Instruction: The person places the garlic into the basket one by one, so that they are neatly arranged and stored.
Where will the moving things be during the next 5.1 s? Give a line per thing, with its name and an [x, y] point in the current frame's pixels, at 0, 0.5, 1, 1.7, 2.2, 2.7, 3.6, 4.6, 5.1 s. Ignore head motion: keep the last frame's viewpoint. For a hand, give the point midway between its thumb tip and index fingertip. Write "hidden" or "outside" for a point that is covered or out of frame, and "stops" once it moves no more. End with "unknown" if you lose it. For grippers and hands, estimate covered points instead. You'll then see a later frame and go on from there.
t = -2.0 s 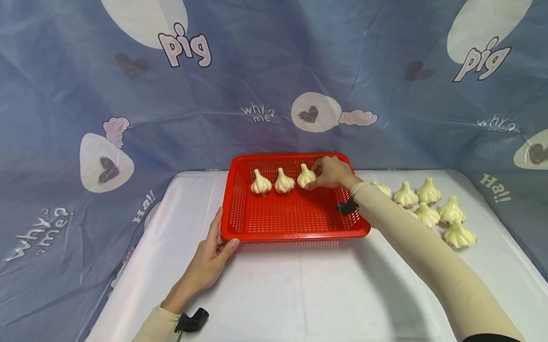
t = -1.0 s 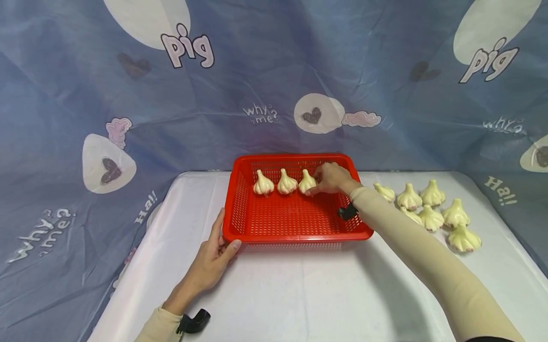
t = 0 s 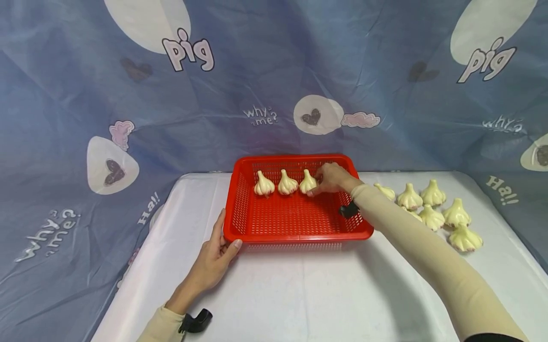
white garlic bulb: [465, 238] [465, 238] [465, 238] [465, 238] [465, 238] [465, 238] [465, 239] [464, 225] [448, 217]
right hand: [306, 188] [311, 180] [338, 172] [425, 204] [456, 221] [467, 237] [463, 240] [462, 224] [447, 216]

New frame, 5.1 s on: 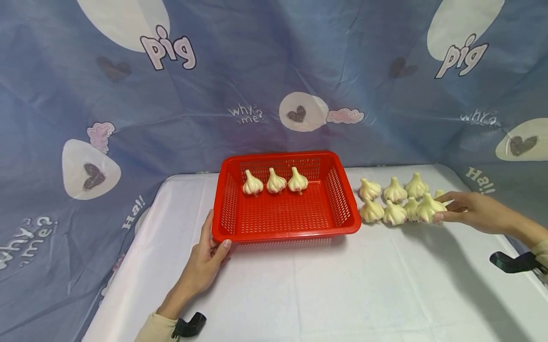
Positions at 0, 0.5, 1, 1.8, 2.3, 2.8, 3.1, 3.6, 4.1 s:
white garlic bulb: [430, 209] [410, 197] [377, 182] [341, 166] [325, 164] [320, 166] [318, 169] [316, 172] [315, 174]
right hand: [429, 208] [408, 196] [377, 182] [338, 169] [324, 168] [319, 169] [317, 174] [315, 178] [314, 178]

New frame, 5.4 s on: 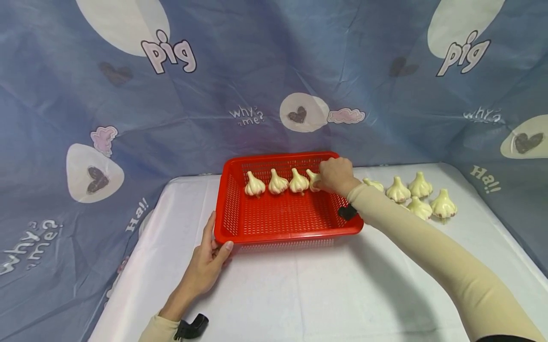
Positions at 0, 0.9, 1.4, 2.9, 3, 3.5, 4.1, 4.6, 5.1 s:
white garlic bulb: [371, 213] [371, 213] [371, 213] [371, 213] [371, 213] [372, 214] [372, 215] [372, 216] [376, 199]
right hand: [315, 184] [314, 186] [312, 181] [371, 211] [370, 212] [369, 216] [370, 215] [370, 216] [374, 201]

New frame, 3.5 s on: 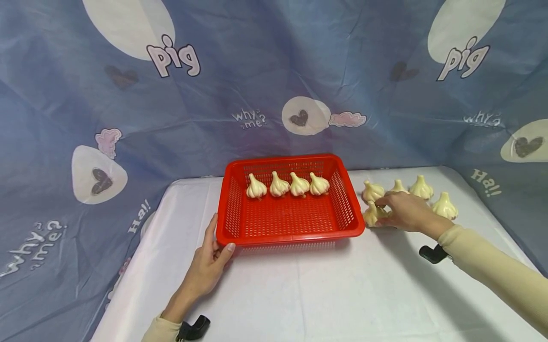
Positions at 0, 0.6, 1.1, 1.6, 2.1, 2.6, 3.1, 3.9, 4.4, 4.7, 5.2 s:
white garlic bulb: [373, 216] [374, 217] [374, 218] [377, 201] [374, 193] [354, 177] [325, 173] [290, 179] [281, 183] [275, 187] [267, 192]
right hand: [370, 218] [371, 217] [371, 219] [375, 204] [370, 195] [351, 180] [322, 174] [286, 180] [277, 183] [270, 186] [261, 192]

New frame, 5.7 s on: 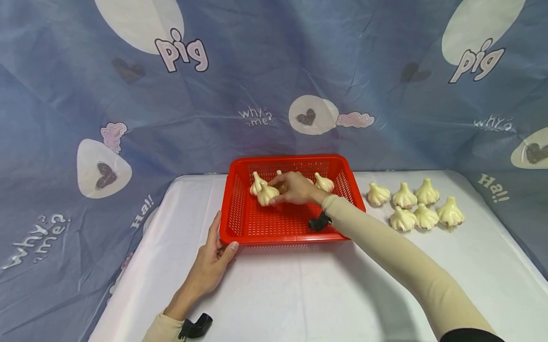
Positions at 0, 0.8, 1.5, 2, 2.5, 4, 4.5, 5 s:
white garlic bulb: [268, 195] [260, 203] [259, 205] [258, 207] [256, 206] stops
right hand: [263, 195] [256, 203] [256, 207] [255, 208] [256, 207] [296, 192] [354, 183] [389, 202]

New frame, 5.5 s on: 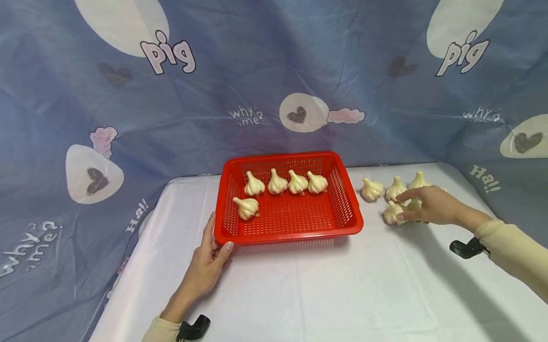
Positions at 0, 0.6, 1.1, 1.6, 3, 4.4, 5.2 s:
white garlic bulb: [395, 214] [394, 217] [392, 218] [390, 217] [362, 172] [292, 186] [276, 198]
right hand: [390, 209] [392, 218] [390, 219] [385, 218] [359, 173] [288, 186] [272, 198]

